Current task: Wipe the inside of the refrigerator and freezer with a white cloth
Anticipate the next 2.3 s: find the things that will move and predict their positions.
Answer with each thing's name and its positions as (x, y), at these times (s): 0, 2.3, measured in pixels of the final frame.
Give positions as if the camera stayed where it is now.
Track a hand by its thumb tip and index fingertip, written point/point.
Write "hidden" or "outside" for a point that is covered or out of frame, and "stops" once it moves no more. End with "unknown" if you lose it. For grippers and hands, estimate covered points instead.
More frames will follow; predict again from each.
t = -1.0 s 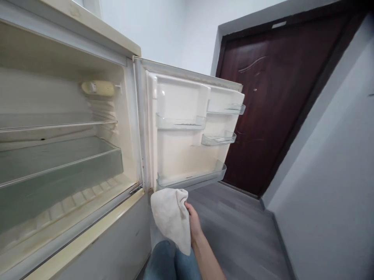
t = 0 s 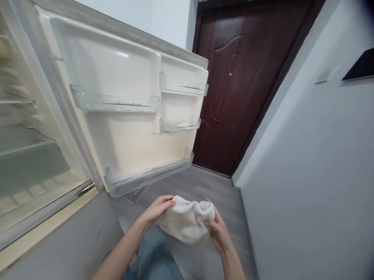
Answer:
white cloth: (188, 219) (179, 243)
left hand: (176, 203)/(180, 202) (172, 239)/(175, 209)
right hand: (206, 222)/(207, 199) (195, 218)/(174, 217)

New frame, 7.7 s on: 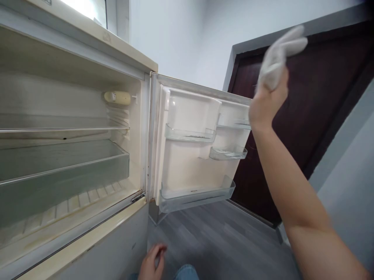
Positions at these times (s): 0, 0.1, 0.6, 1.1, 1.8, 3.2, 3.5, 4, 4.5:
white cloth: (278, 54) (255, 74) (207, 124) (173, 122) (184, 124) (192, 151) (162, 147) (185, 150) hidden
left hand: (164, 241)/(172, 238) (169, 229)/(175, 221) (176, 209)/(179, 194) (176, 208)/(179, 193) (176, 209)/(179, 194) (174, 210)/(178, 196) (172, 212)/(176, 198) stops
right hand: (264, 82)/(265, 60) (237, 99)/(236, 78) (204, 129)/(205, 132) (172, 124)/(179, 134) (171, 124)/(174, 132) (205, 144)/(201, 143) (168, 145)/(171, 144) (186, 146)/(190, 145) unknown

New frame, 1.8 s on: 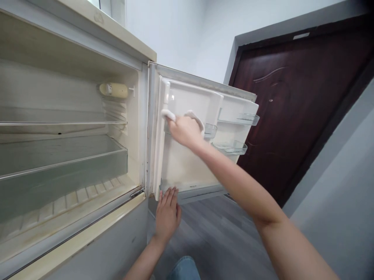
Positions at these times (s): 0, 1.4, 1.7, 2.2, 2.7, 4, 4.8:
white cloth: (184, 118) (192, 147) (161, 143) (185, 146) hidden (177, 148) (308, 103)
left hand: (176, 204)/(178, 190) (174, 206)/(177, 192) (172, 208)/(176, 194) stops
right hand: (170, 118)/(174, 127) (206, 139)/(202, 139) (167, 140)/(171, 140) (186, 141)/(190, 140) unknown

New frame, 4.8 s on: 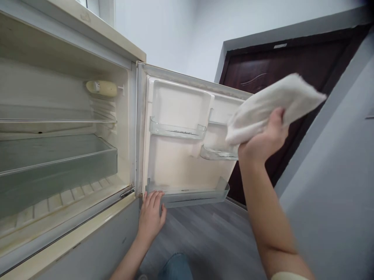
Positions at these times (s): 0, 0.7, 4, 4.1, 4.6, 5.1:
white cloth: (273, 107) (227, 103) (281, 114) (262, 111) (226, 110) (256, 130)
right hand: (275, 111)/(272, 100) (229, 93)/(226, 96) (289, 112)/(273, 114) (262, 116)/(265, 108) (208, 128)/(206, 115) (259, 129)/(259, 122)

